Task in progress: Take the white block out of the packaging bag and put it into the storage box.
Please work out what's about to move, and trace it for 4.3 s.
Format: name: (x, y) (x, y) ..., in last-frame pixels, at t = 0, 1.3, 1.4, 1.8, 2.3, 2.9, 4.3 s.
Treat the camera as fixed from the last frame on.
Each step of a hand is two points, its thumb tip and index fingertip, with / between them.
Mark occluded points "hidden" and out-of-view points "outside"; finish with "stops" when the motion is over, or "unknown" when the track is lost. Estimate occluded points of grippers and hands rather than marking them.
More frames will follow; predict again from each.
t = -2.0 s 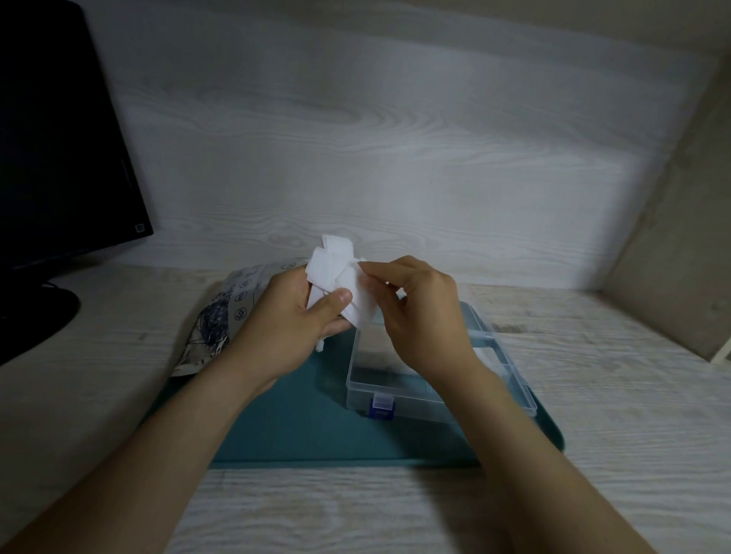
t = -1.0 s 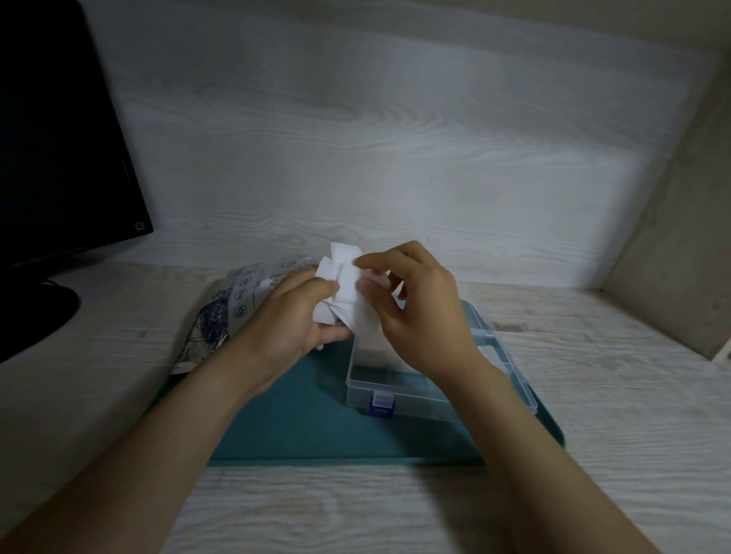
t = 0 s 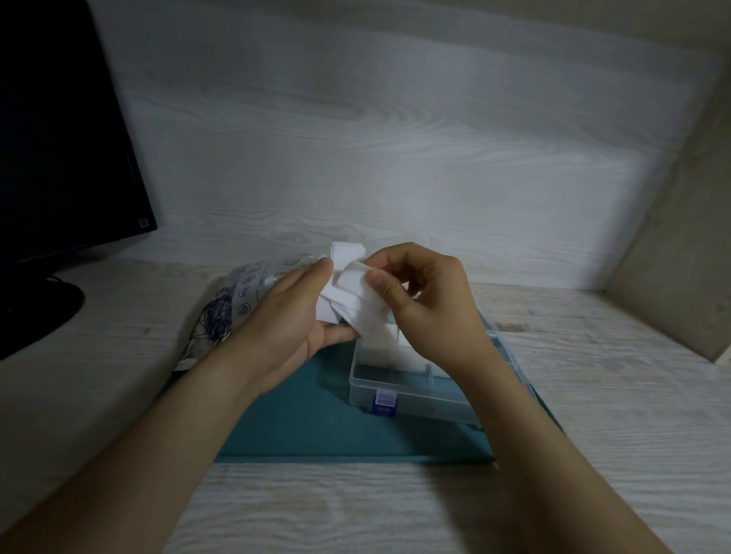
stack of white pads: (352, 292) (347, 294) (348, 296) (348, 296) (349, 295) (339, 284) (336, 291)
small stack of white pads: hidden hidden hidden hidden hidden (411, 256) (358, 295)
left hand: (328, 260)/(357, 266) (374, 317)/(392, 278) (370, 326)/(400, 278) (362, 325)/(384, 278) (367, 327)/(398, 286) (340, 285)/(349, 264) (336, 268)/(352, 275)
right hand: (376, 276)/(371, 271) (355, 290)/(355, 280) (359, 287)/(356, 278) (358, 287)/(357, 284) (352, 303)/(353, 284) (409, 263)/(414, 263) (343, 323)/(348, 294)

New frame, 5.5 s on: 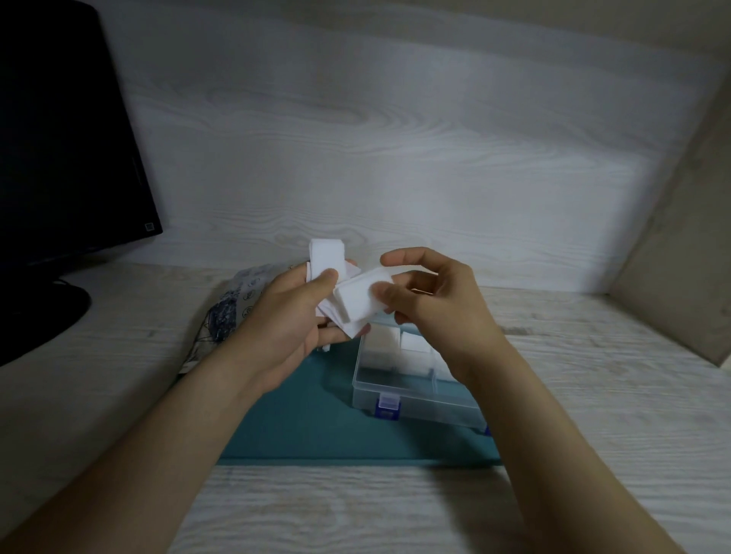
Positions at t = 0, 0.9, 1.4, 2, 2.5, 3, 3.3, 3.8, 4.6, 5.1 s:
stack of white pads: (337, 286) (338, 292) (364, 322) (356, 319) (360, 321) (358, 318) (357, 324) (353, 305) (405, 337) (401, 315)
small stack of white pads: (363, 294) (386, 273) (366, 288) (362, 301) (371, 294) (363, 299) (370, 287) (416, 262) (455, 359) (451, 365)
left hand: (333, 275)/(353, 272) (329, 276)/(351, 269) (367, 294)/(392, 291) (353, 272)/(388, 285) (361, 278)/(395, 288) (356, 274)/(394, 281) (357, 275)/(396, 286) (357, 300)/(384, 280) (379, 342)/(426, 324) (396, 320)/(391, 316)
right hand: (380, 288)/(385, 266) (412, 266)/(401, 257) (378, 277)/(378, 266) (341, 327)/(357, 289) (348, 311)/(371, 283) (343, 323)/(370, 291) (363, 294)/(375, 275) (436, 254)/(437, 234) (450, 331)/(442, 320) (440, 331)/(436, 334)

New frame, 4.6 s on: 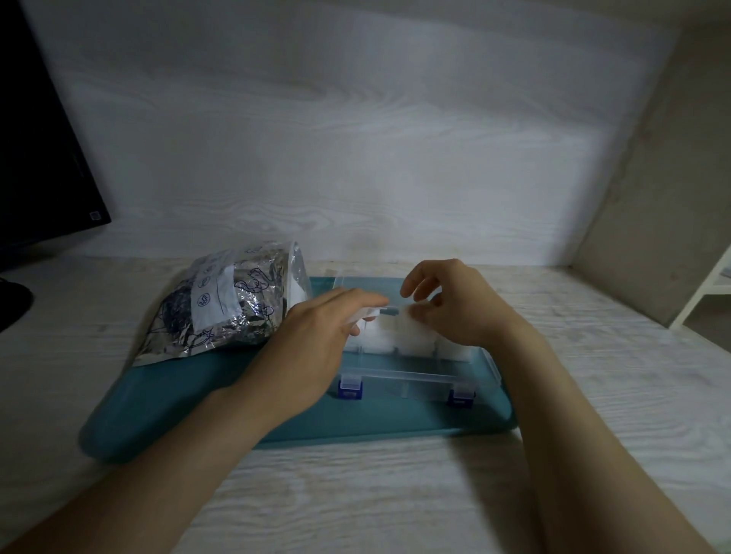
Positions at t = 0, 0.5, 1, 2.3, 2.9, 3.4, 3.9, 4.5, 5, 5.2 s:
stack of white pads: (365, 315) (359, 293) (348, 287) (346, 295) (342, 292) (349, 291) (338, 296) (336, 298) (336, 288) (369, 257)
left hand: (340, 322)/(386, 300) (354, 298)/(349, 294) (344, 301)/(360, 282) (334, 291)/(358, 292) (330, 286)/(355, 289) (343, 303)/(361, 290) (324, 277)/(352, 280) (331, 290)/(358, 284) (331, 298)/(334, 251) (343, 295)/(355, 272)
right hand: (414, 307)/(405, 297) (405, 308)/(401, 311) (374, 266)/(366, 265) (350, 288)/(366, 268) (360, 286)/(359, 278) (368, 264)/(370, 255) (366, 277)/(361, 275) (320, 320)/(328, 279) (358, 275)/(347, 269) (395, 249)/(383, 246)

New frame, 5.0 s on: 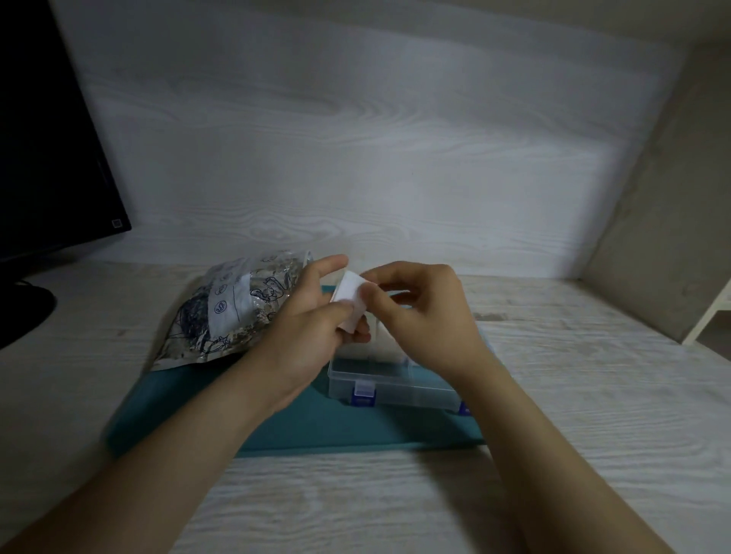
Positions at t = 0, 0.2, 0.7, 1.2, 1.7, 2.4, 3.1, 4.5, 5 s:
stack of white pads: (349, 298) (382, 268) (465, 330) (461, 350) (457, 348) (457, 344) stops
left hand: (345, 308)/(348, 262) (357, 306)/(368, 283) (429, 362)/(417, 353) (465, 404)/(447, 344) (484, 402)/(441, 356) (270, 253)/(270, 252) (241, 265)/(252, 279) (252, 259)/(256, 248) (306, 301)/(302, 257)
right hand: (372, 286)/(361, 280) (409, 261)/(397, 258) (483, 306)/(470, 300) (468, 322)/(461, 333) (479, 334)/(484, 354) (386, 329)/(369, 316) (296, 319)/(293, 288) (306, 290)/(301, 278) (324, 284)/(303, 277)

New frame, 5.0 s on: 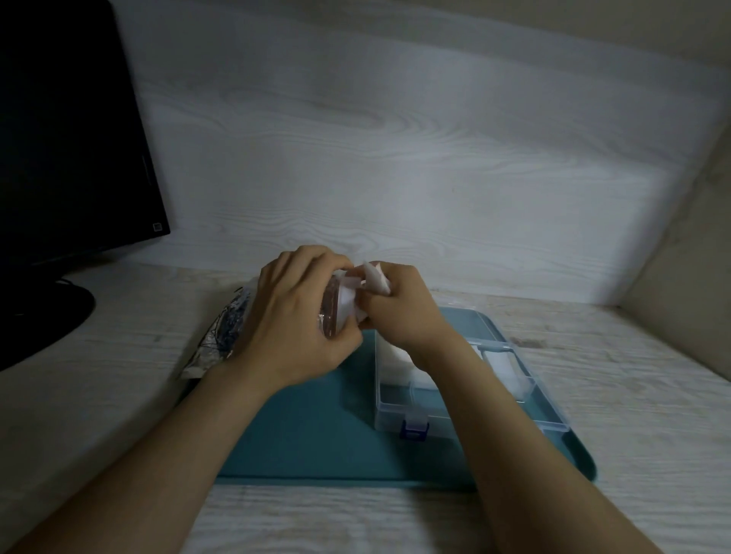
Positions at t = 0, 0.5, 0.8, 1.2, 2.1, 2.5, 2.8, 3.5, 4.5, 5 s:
bunch of white pads: (358, 291) (370, 295) (375, 286) (376, 265) (380, 285) (386, 295) (386, 304) (375, 307) (385, 310) (387, 323)
left hand: (349, 320)/(347, 274) (353, 301)/(346, 271) (368, 287)/(351, 279) (369, 263)/(375, 257) (368, 284)/(383, 281) (361, 291)/(387, 289) (381, 288)/(399, 302) (369, 267)/(381, 302) (384, 290)/(400, 306) (389, 299)/(408, 317)
right hand: (366, 302)/(345, 294) (385, 282)/(372, 289) (389, 268)/(373, 273) (397, 246)/(375, 256) (423, 264)/(409, 256) (422, 263)/(412, 253) (403, 282)/(402, 254) (373, 328)/(394, 303) (411, 281)/(397, 261) (412, 281)/(391, 274)

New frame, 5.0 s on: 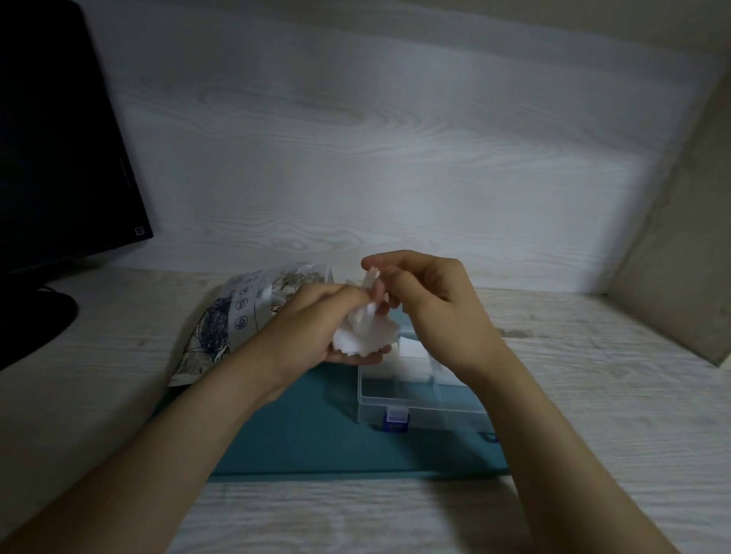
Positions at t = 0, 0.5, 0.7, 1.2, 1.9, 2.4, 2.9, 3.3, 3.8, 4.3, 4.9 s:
bunch of white pads: (365, 318) (357, 307) (358, 307) (355, 304) (357, 307) (361, 305) (357, 309) (364, 321) (362, 321) (363, 300) (378, 306)
small stack of white pads: hidden hidden hidden hidden hidden hidden (395, 265) (359, 303) (365, 302) (433, 282) (415, 346)
left hand: (367, 294)/(387, 310) (360, 280)/(394, 291) (363, 284)/(389, 294) (339, 253)/(388, 282) (337, 257)/(387, 277) (356, 256)/(388, 285) (343, 260)/(371, 298) (339, 255)/(390, 300) (354, 297)/(389, 312) (347, 294)/(368, 294) (371, 316)/(383, 307)
right hand: (388, 274)/(368, 268) (339, 332)/(351, 263) (342, 334)/(352, 274) (337, 330)/(355, 267) (385, 273)/(368, 257) (383, 274)/(376, 282) (430, 256)/(418, 264) (393, 286)/(385, 295) (352, 323)/(351, 275) (448, 274)/(432, 255) (411, 326)/(413, 316)

